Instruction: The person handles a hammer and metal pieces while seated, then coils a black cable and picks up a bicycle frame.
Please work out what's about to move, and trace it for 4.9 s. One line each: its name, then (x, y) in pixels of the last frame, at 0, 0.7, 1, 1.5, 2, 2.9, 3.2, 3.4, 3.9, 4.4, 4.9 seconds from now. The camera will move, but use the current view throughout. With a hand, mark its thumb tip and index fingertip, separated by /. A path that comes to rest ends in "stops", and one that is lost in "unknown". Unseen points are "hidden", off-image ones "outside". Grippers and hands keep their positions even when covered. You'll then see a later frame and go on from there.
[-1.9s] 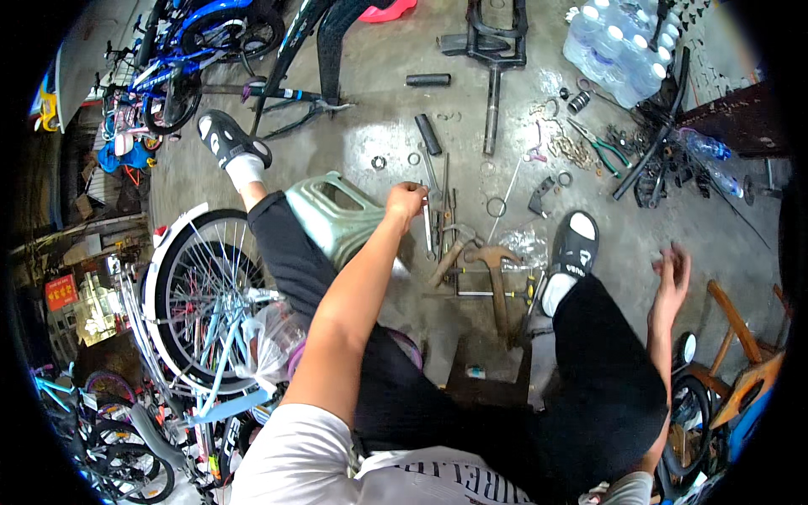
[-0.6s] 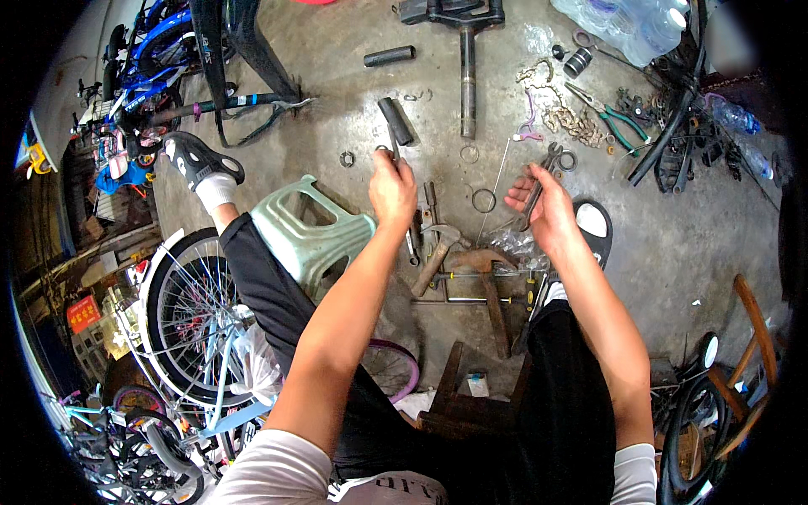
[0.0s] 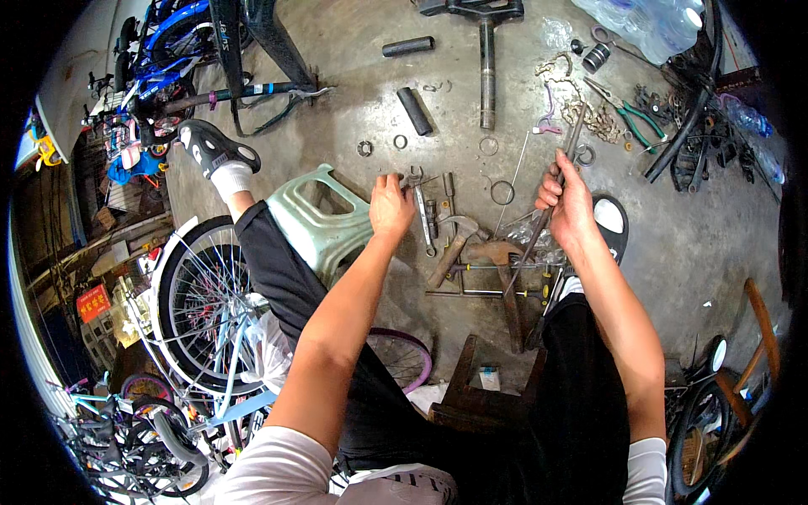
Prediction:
large rusty claw hammer: (506, 280) (506, 280) (506, 280) (506, 280) (506, 280) (506, 280) (506, 280) (506, 280) (506, 280) (487, 276) (597, 196)
short steel claw hammer with wooden handle: (453, 249) (453, 249) (453, 249) (453, 249) (453, 249) (461, 232) (450, 206) (486, 161) (656, 208) (653, 211) (622, 208)
long steel file: (555, 189) (536, 186) (545, 185) (547, 190) (559, 180) (558, 191) (566, 182) (557, 172) (613, 208) (622, 216) hidden
silver combination wrench: (423, 215) (415, 180) (555, 180) (557, 196) (561, 193) (564, 195) (565, 194) (555, 186) hidden hidden hidden
small steel wrench: hidden (430, 228) (424, 221) (415, 211) hidden hidden hidden hidden hidden hidden hidden
short steel crank puller: (432, 215) (432, 215) (432, 215) (432, 215) (437, 196) (565, 165) (567, 165) (556, 162) hidden hidden hidden
left hand: (409, 190)/(396, 179) (424, 187)/(407, 181) (465, 179)/(452, 159) (427, 209)/(416, 212) (454, 196)/(436, 199) (463, 262)/(439, 252) (450, 225)/(445, 234) (499, 193)/(488, 193) (495, 229)/(478, 230) (488, 280)/(485, 289) (584, 240)/(570, 209)
right hand: (559, 151)/(553, 172) (539, 158)/(524, 170) (534, 162)/(531, 173) (538, 165)/(531, 178) (541, 167)/(537, 173) (551, 166)/(546, 167) (549, 166)/(543, 169) (543, 161)/(530, 158) (675, 189)/(665, 183) (672, 196)/(663, 191) (620, 197)/(588, 169)

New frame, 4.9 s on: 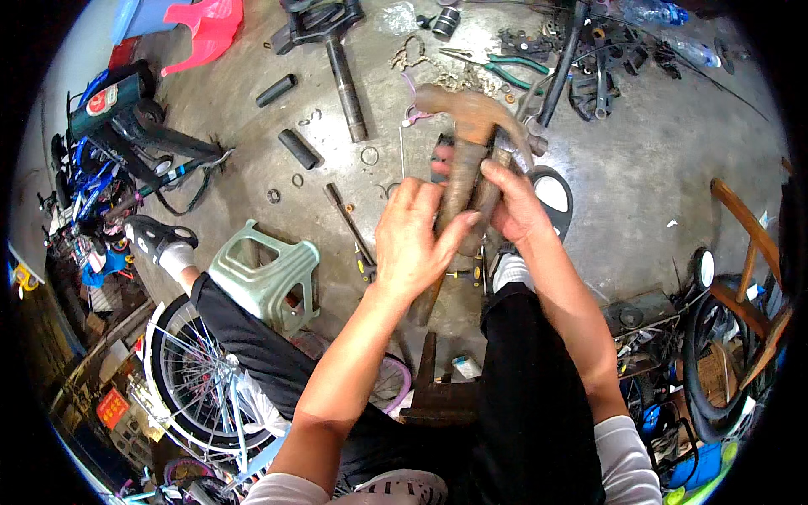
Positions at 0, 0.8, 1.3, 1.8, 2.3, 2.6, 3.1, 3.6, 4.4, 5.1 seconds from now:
large rusty claw hammer: (463, 170) (608, 168) (577, 173) (450, 177) (407, 170) (520, 167) hidden hidden hidden hidden
short steel claw hammer with wooden handle: (500, 170) (659, 227) (624, 367) hidden hidden hidden hidden hidden hidden hidden
thin dark metal punch: hidden hidden hidden hidden hidden hidden (441, 241) (424, 240) (479, 144) (399, 143)
small silver hex key: (436, 197) (436, 197) (436, 197) (436, 197) (436, 197) (436, 197) (436, 197) (436, 197) (433, 200) (383, 169)
left hand: (468, 218)/(443, 193) (528, 244)/(537, 197) (496, 227)/(497, 192) (416, 255)/(401, 232) (411, 245)/(388, 233) (410, 252)/(406, 237) (391, 267)/(385, 256) (414, 256)/(405, 250) (431, 205)/(422, 200) (345, 184)/(329, 173)
right hand: (488, 161)/(456, 143) (643, 212)/(647, 201) (630, 360)/(626, 361) (637, 347)/(659, 335) (415, 155)/(401, 159) (529, 126)/(525, 137) (674, 364)/(665, 367) (650, 365)/(659, 356) (490, 104)/(473, 112) (378, 91)/(372, 116)

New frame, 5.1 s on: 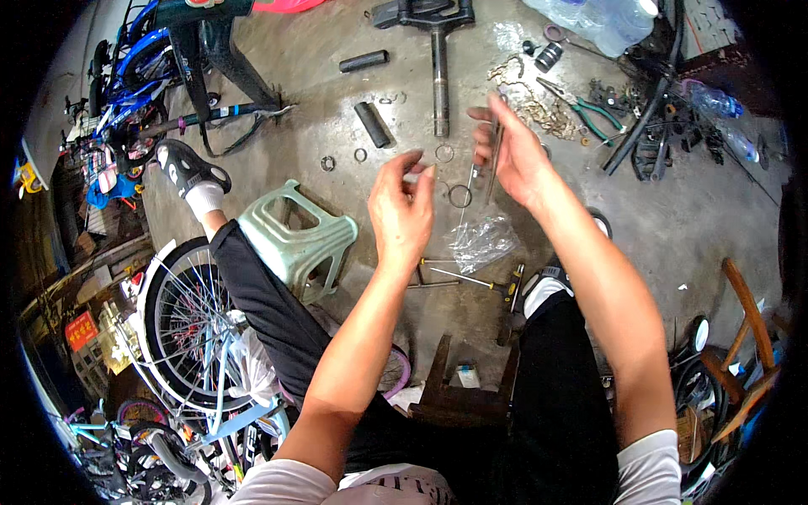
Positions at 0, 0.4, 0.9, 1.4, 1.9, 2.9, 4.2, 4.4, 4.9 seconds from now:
steel T-handle socket wrench: (414, 219) (414, 219) (414, 219) (414, 219) (414, 219) (414, 219) (414, 219) (411, 225) (528, 123)
yellow and black T-handle hex key: (414, 253) (414, 253) (416, 260) (406, 221) (521, 162) (581, 140) (553, 133) (530, 136) (573, 119)
yellow and black T-handle hex key: hidden (415, 266) (415, 266) (413, 245) hidden hidden hidden hidden hidden
yellow and black T-handle hex key: (509, 288) (509, 288) (509, 288) (509, 288) (509, 288) (508, 295) (569, 136) (546, 139) (578, 137)
black and yellow screwdriver: (508, 318) (508, 318) (508, 318) (508, 318) (508, 318) (508, 318) (538, 131) (514, 142) (525, 121)
thin dark metal punch: (495, 151) (494, 190) (495, 195) (481, 213) (504, 186) hidden hidden hidden hidden
left hand: (433, 173)/(416, 158) (416, 226)/(401, 227) (414, 211)/(404, 206) (415, 224)/(398, 217) (470, 287)/(468, 280) (510, 294)/(498, 291) (439, 229)/(416, 218) (417, 249)/(407, 252) (490, 199)/(493, 174)
right hand: (493, 98)/(474, 118) (491, 146)/(486, 160) (491, 155)/(486, 166) (458, 176)/(453, 184) (506, 130)/(507, 147) (560, 117)/(568, 129) (542, 126)/(530, 137) (504, 146)/(503, 151) (521, 130)/(511, 133)

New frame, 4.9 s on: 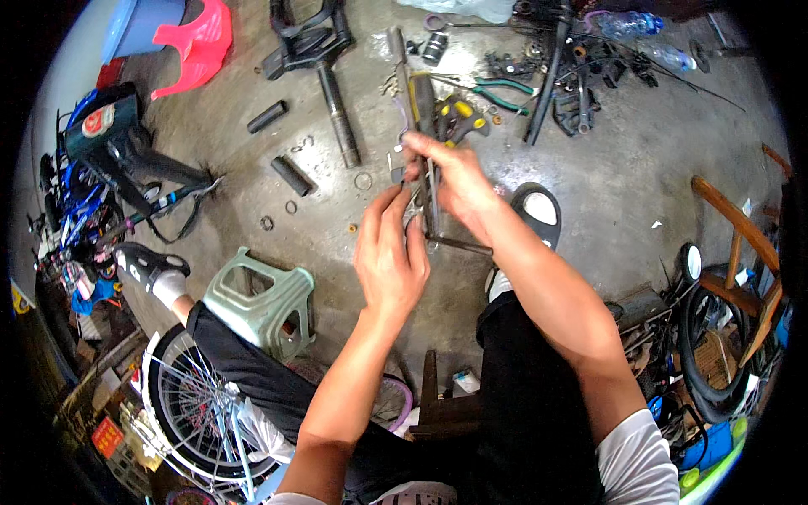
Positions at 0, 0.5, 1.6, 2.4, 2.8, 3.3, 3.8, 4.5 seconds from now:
steel T-handle socket wrench: (414, 133) (682, 322) hidden hidden hidden hidden hidden hidden
yellow and black T-handle hex key: (454, 111) (699, 333) hidden hidden hidden (640, 348) stops
yellow and black T-handle hex key: (473, 125) (705, 343) hidden hidden hidden (648, 350) stops
black and yellow screwdriver: (425, 126) (688, 321) hidden hidden hidden hidden hidden hidden
green-handled long-nose pliers: (482, 88) (482, 88) (482, 88) (659, 304) (624, 377) hidden hidden hidden
left hand: (403, 220)/(398, 195) (376, 271)/(378, 261) (423, 282)/(418, 273) (427, 291)/(421, 284) (425, 278)/(420, 272) (419, 272)/(415, 265) (422, 282)/(418, 272) (441, 56)/(411, 43)
right hand: (416, 140)/(410, 145) (675, 323)/(675, 327) (524, 161)/(519, 130) (665, 301)/(672, 299) (631, 388)/(629, 387) (612, 377)/(616, 382) (634, 363)/(645, 358) (533, 216)/(537, 196)

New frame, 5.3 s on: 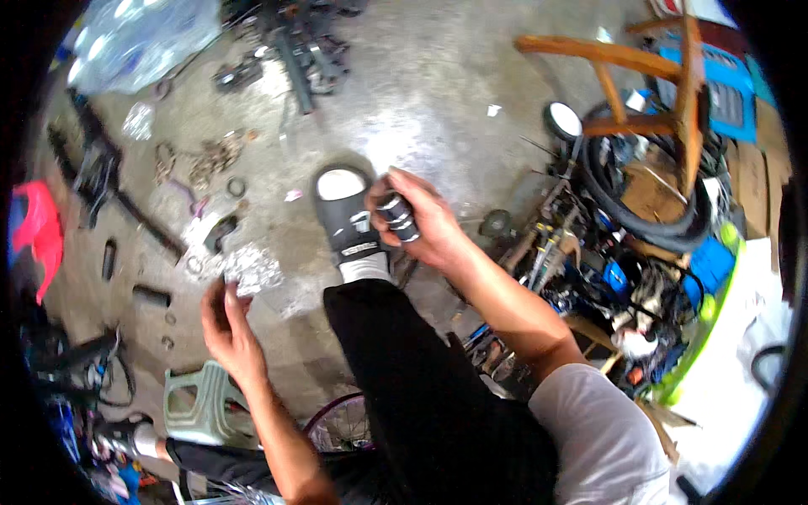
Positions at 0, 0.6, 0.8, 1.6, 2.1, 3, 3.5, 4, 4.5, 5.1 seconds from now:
dark ratchet wrench: (419, 255) (419, 255) (419, 255) (419, 255) (419, 255) (424, 262) (520, 314) (517, 297) hidden hidden
small dark spanner: (408, 258) (408, 258) (408, 258) (408, 258) (408, 258) (382, 264) (495, 282) (499, 273) hidden hidden
left hand: (230, 296)/(220, 280) (288, 320)/(285, 313) (292, 321)/(288, 315) (298, 326)/(293, 320) (259, 329)/(256, 318) (416, 342)/(393, 315) (433, 321)/(402, 288) (457, 328)/(426, 302) (480, 330)/(454, 309) unknown
right hand: (396, 176)/(382, 195) (506, 304)/(516, 279) (507, 308)/(521, 292) (422, 287)/(409, 268) (421, 270)/(404, 254) (381, 263)/(378, 253) (490, 289)/(489, 277) (499, 276)/(527, 251) (512, 288)/(522, 265) (505, 247)/(501, 228)

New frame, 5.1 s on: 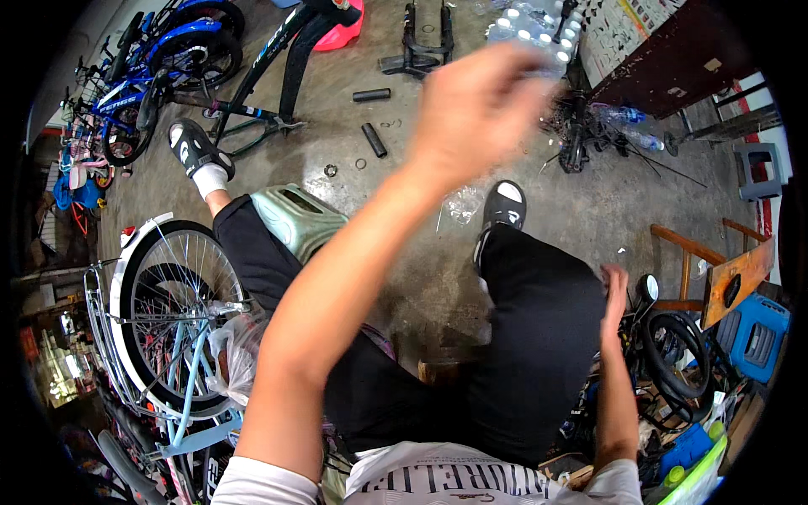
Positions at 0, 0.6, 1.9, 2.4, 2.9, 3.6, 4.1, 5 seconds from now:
clear plastic bag: (463, 205) (438, 204) (330, 85) stops
curved black bracket: (456, 166) (456, 166) (456, 166) (456, 166) (456, 166) (417, 196) (411, 207) (411, 207)
pink brake lever: (457, 139) (457, 139) (457, 139) (457, 139) (457, 139) (457, 139) (455, 142) (478, 126)
small brass nut: (394, 193) (394, 193) (401, 196) (466, 138) (471, 140) (471, 140) hidden hidden
left hand: (538, 113)/(532, 93) (423, 205)/(410, 201) (406, 200)/(399, 196) (463, 142)/(456, 136) (425, 203)/(419, 194) (409, 208)/(403, 194) (391, 243)/(377, 226) (369, 151)/(351, 157)
right hand: (595, 283)/(601, 267) (457, 202)/(463, 194) (447, 200)/(449, 199) (445, 200)/(449, 201) (448, 195)/(451, 196) (454, 187)/(458, 190) (458, 159)/(465, 150) (441, 210)/(439, 202)

